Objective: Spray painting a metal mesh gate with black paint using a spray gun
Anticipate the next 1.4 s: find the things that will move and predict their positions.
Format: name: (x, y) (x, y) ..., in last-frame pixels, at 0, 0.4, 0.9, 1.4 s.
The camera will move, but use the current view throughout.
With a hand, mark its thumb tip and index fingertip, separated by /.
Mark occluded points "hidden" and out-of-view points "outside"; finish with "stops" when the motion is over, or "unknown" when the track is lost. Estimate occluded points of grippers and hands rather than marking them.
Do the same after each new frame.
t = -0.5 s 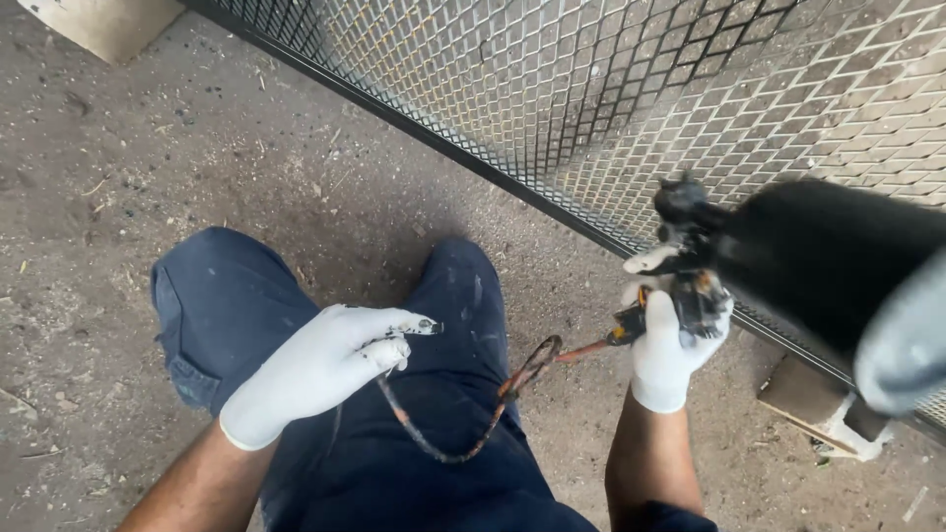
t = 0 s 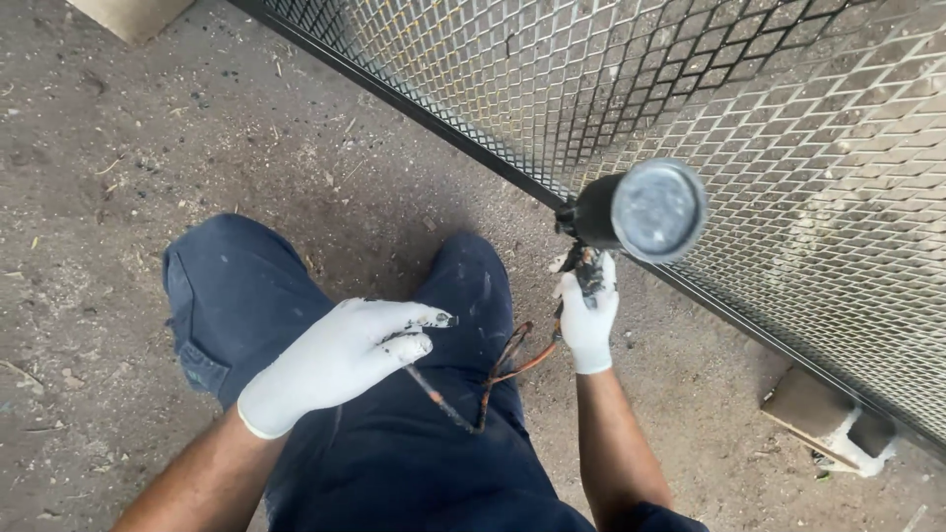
black paint spray gun: (610, 225) (601, 206) (811, 291) (428, 125)
orange paint-stained air hose: (485, 402) (485, 395) (444, 447) (342, 485)
left hand: (434, 335)/(445, 306) (426, 333)/(440, 304) (329, 288)/(371, 271) outside/(85, 314)
right hand: (569, 271)/(580, 248) (565, 269)/(576, 242) (610, 291)/(663, 244) (411, 250)/(423, 172)

